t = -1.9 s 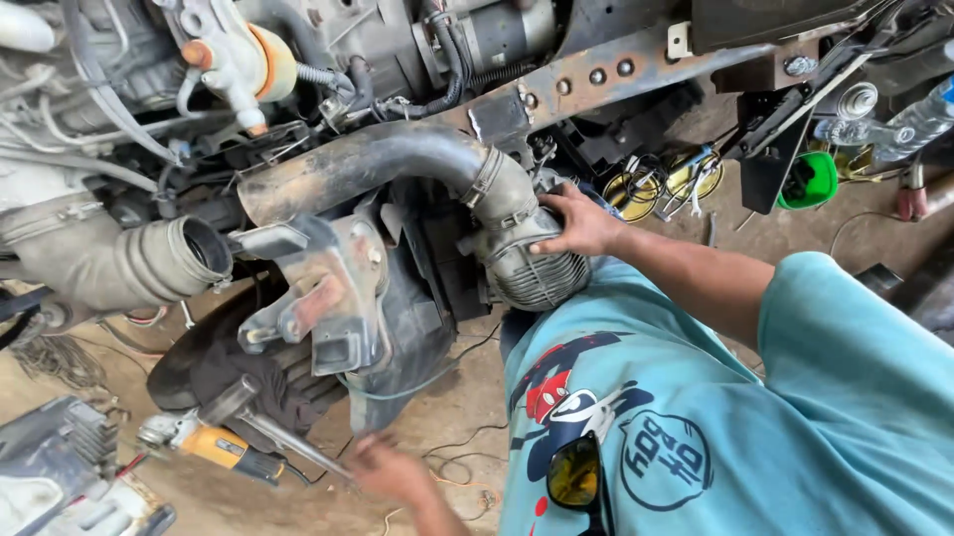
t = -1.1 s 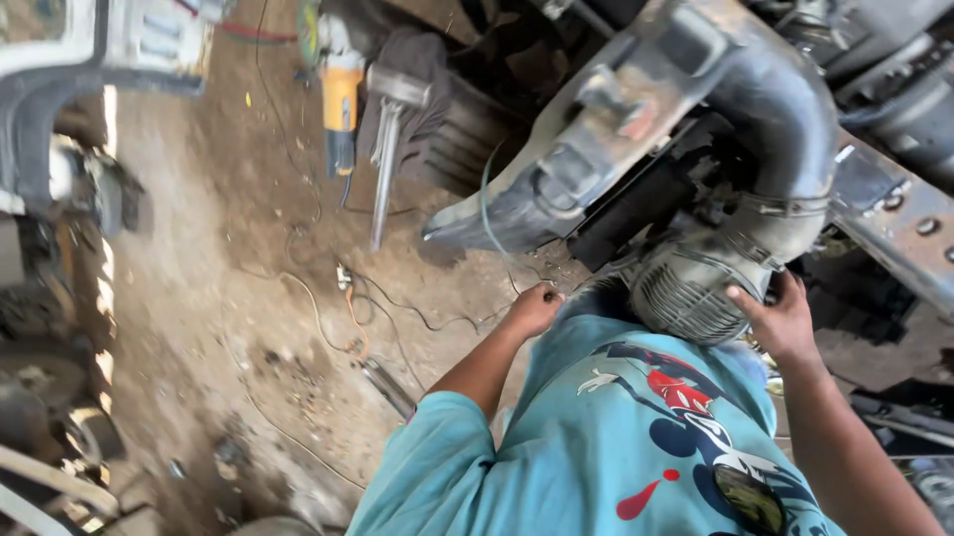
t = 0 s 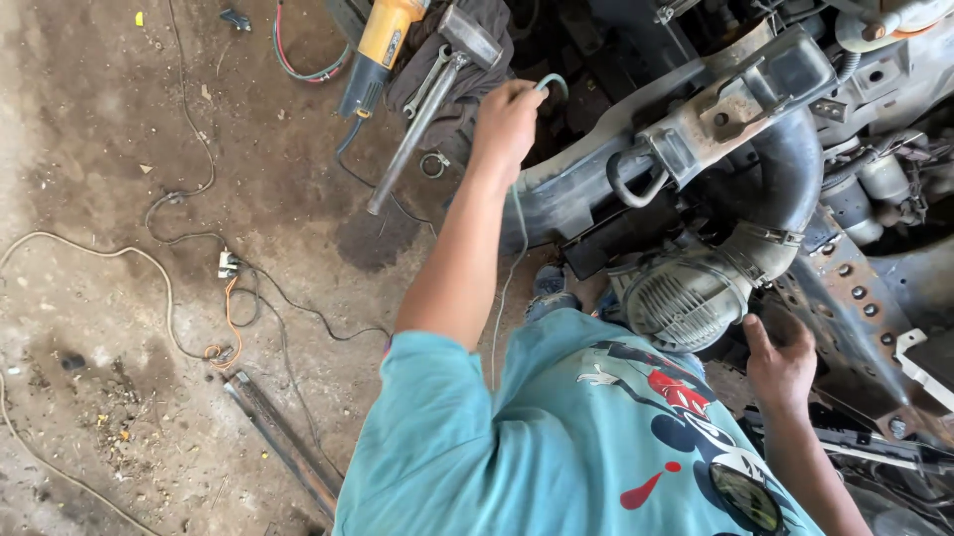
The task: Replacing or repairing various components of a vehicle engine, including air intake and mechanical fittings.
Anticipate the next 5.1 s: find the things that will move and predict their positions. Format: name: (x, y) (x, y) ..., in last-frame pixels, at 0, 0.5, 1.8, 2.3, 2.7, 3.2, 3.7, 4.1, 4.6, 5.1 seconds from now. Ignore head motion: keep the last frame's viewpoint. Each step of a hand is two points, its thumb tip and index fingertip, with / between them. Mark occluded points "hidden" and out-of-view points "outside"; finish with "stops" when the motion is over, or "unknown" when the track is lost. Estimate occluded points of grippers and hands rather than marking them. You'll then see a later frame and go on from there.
welding electrode holder with rod and green cable: (546, 83) (476, 270) (504, 80) (447, 97) (564, 162) (709, 242) (795, 301) (787, 209) (744, 198) (743, 187)
grey ribbed air filter housing with intake pipe: (683, 298) (683, 298) (683, 298) (678, 294) (687, 293) (695, 297) (693, 306) (702, 288) (675, 273) (649, 269)
left hand: (540, 94)/(543, 98) (390, 331)/(416, 311) (499, 111)/(516, 113) (461, 190)/(465, 164) unknown
right hand: (750, 317)/(776, 308) (605, 134)/(544, 158) (569, 283)/(570, 254) (670, 341)/(715, 350) (674, 334)/(719, 339) (685, 335)/(715, 343) (686, 333)/(710, 344) (693, 323)/(700, 337) (704, 326)/(693, 323) (691, 320)/(675, 314)

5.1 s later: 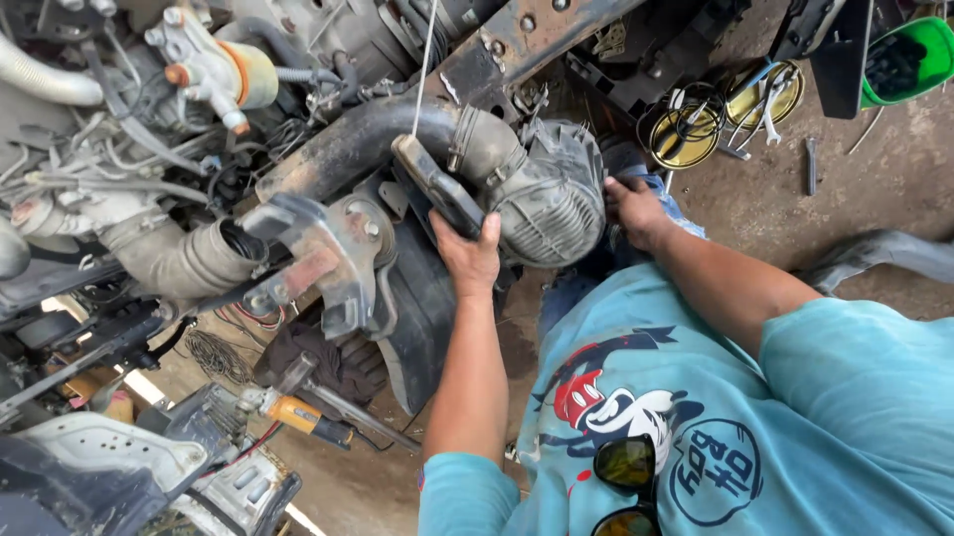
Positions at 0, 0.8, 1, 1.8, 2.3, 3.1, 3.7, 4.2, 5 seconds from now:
welding electrode holder with rod and green cable: (438, 186) (467, 179) (438, 177) (461, 183) stops
grey ribbed air filter housing with intake pipe: (549, 201) (568, 202) (568, 209) (588, 220) (584, 225) (573, 224) stops
left hand: (496, 218)/(451, 198) (517, 216)/(469, 187) (485, 215)/(453, 183) (499, 220)/(473, 196) (494, 227)/(473, 198) (494, 223)/(473, 196) (492, 226)/(472, 198) stops
right hand: (604, 180)/(603, 178) (626, 160)/(597, 168) (627, 166)/(598, 171) (625, 178)/(597, 182) (630, 185)/(616, 183) (636, 186)/(624, 183) stops

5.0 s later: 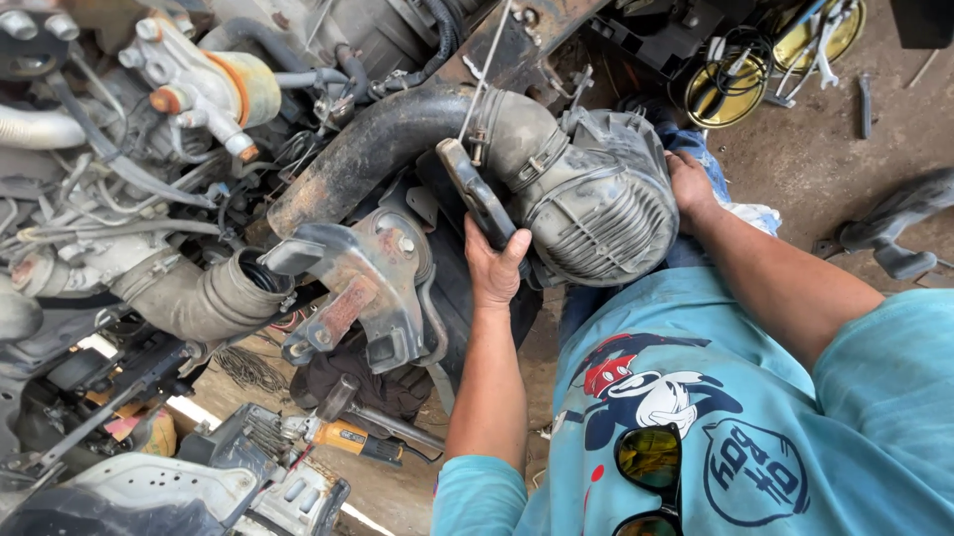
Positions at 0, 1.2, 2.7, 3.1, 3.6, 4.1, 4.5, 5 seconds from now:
welding electrode holder with rod and green cable: (477, 194) (470, 208) (549, 177) (526, 184) (530, 188) (525, 198) (533, 180) (516, 212)
grey ribbed air filter housing with intake pipe: (601, 204) (598, 209) (606, 187) (596, 178) (607, 188) (607, 198) (600, 194) (643, 196)
left hand: (525, 237)/(496, 207) (521, 246)/(484, 203) (601, 211)/(532, 182) (580, 229)/(524, 199) (580, 233)/(531, 206) (572, 239)/(530, 217) (585, 232)/(540, 209) (564, 251)/(515, 224)
right hand: (668, 154)/(656, 150) (662, 154)/(650, 149) (605, 191)/(579, 186) (613, 175)/(585, 173) (631, 165)/(596, 166) (628, 161)/(597, 156) (612, 179)/(579, 181) (672, 143)/(649, 137)

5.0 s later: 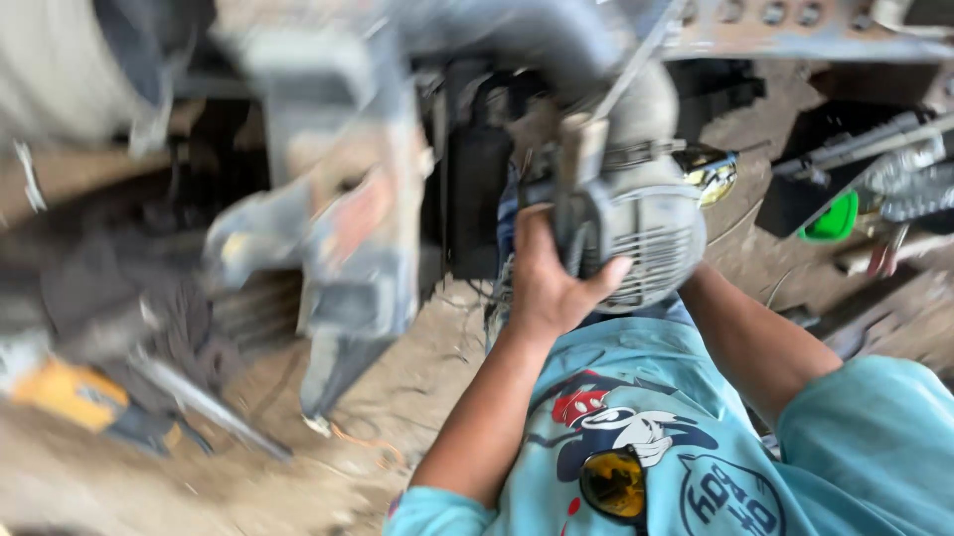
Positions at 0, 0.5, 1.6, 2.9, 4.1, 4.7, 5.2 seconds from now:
welding electrode holder with rod and green cable: (581, 194) (559, 197) (594, 210) (559, 203) (553, 203) (568, 214) (568, 212)
grey ribbed air filter housing with intake pipe: (648, 238) (575, 223) (635, 241) (581, 225) (616, 257) (609, 266) (594, 315)
left hand: (622, 263)/(566, 206) (619, 263)/(558, 202) (627, 278)/(583, 215) (607, 274)/(560, 200) (591, 276)/(554, 219) (594, 287)/(565, 233) (594, 291)/(564, 224)
right hand: (651, 202)/(626, 185) (621, 215)/(625, 181) (634, 237)/(624, 209) (653, 194)/(630, 199) (607, 256)/(621, 200) (594, 297)/(622, 217) (568, 272)/(564, 216)

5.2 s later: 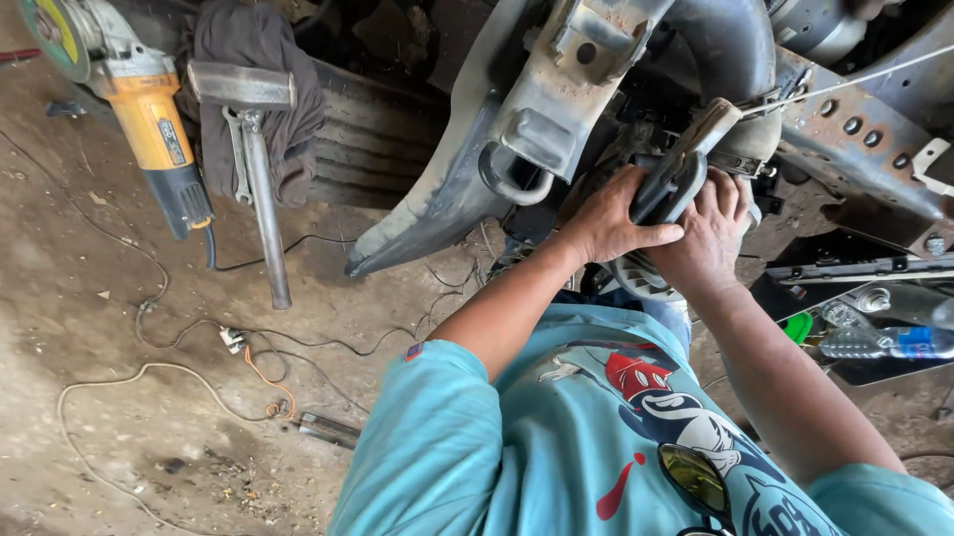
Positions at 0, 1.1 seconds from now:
welding electrode holder with rod and green cable: (683, 164) (628, 172)
grey ribbed air filter housing with intake pipe: (656, 268) (753, 230)
left hand: (676, 238)/(666, 180) (640, 252)/(621, 185)
right hand: (644, 227)/(672, 171) (698, 193)/(695, 178)

